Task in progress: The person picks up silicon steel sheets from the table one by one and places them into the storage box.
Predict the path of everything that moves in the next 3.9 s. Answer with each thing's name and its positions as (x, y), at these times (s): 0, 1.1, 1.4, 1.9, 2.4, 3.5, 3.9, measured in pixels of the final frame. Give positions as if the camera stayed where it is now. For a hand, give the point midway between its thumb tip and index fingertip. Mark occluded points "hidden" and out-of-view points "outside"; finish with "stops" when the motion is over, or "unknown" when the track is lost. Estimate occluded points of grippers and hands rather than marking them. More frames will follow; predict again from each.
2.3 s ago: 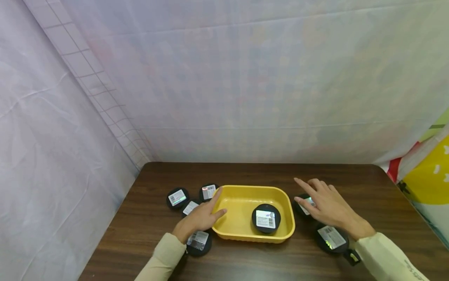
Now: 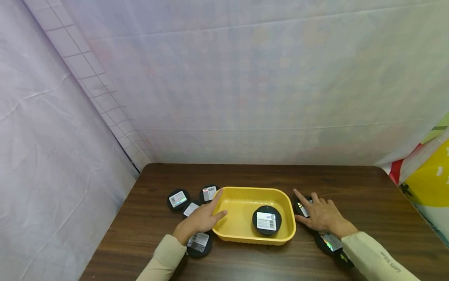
black round disc with white label: (306, 208) (307, 205) (306, 204) (306, 204) (306, 204) (302, 196) (292, 194)
right hand: (297, 201) (299, 196) (300, 196) (298, 196) (299, 195) (294, 186) (285, 187)

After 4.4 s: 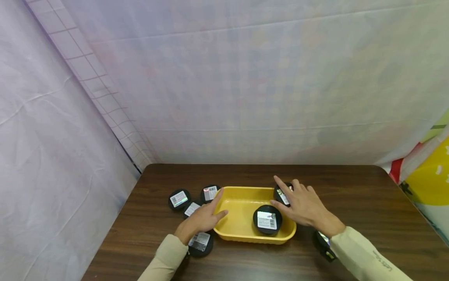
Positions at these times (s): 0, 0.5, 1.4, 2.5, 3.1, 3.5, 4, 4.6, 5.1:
black round disc with white label: (286, 194) (281, 195) (276, 198) (272, 204) stops
right hand: (277, 188) (273, 189) (268, 192) (264, 198) stops

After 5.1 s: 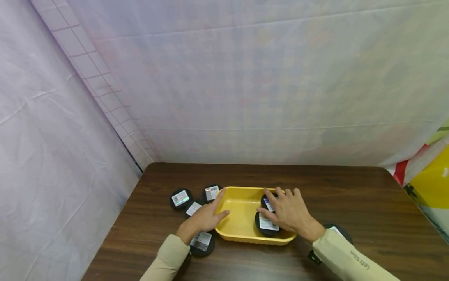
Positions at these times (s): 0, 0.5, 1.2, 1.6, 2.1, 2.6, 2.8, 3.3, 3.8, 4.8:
right hand: (267, 198) (268, 197) (272, 196) (279, 194) (291, 192) (300, 194) (304, 195) (313, 200) (319, 210) (318, 229)

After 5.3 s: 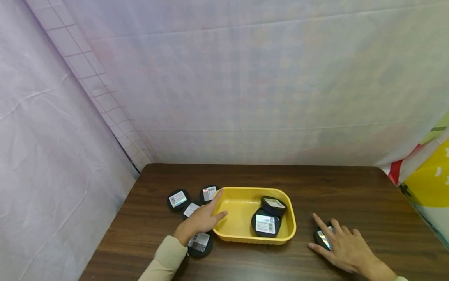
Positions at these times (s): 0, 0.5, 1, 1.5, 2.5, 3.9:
black round disc with white label: (331, 240) (330, 238) (329, 234) (326, 228) (325, 213) (312, 201)
right hand: (315, 227) (315, 224) (315, 221) (314, 216) (312, 201) (301, 190)

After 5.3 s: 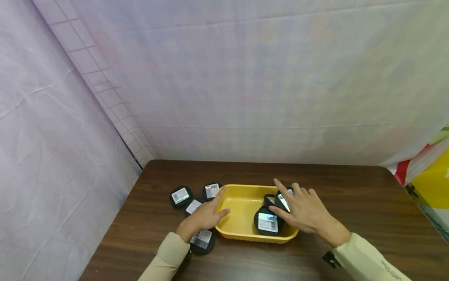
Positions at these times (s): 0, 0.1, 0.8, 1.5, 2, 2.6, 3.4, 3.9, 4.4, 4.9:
black round disc with white label: (288, 200) (285, 201) (275, 211) (271, 214) (269, 215) stops
right hand: (277, 193) (275, 194) (265, 203) (261, 206) (259, 208) (259, 210) (271, 199) (287, 187) (288, 189) (286, 191)

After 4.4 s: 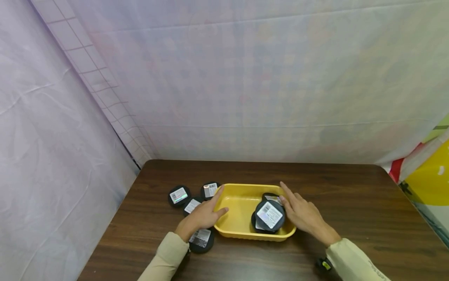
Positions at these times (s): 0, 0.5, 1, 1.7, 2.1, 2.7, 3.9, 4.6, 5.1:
black round disc with white label: (201, 239) (201, 239) (201, 239) (201, 239) (201, 239) (201, 239) (200, 237) (196, 231) (193, 224)
left hand: (233, 194) (232, 194) (233, 194) (229, 192) (219, 199) (213, 216) (222, 225) (216, 220) (212, 213)

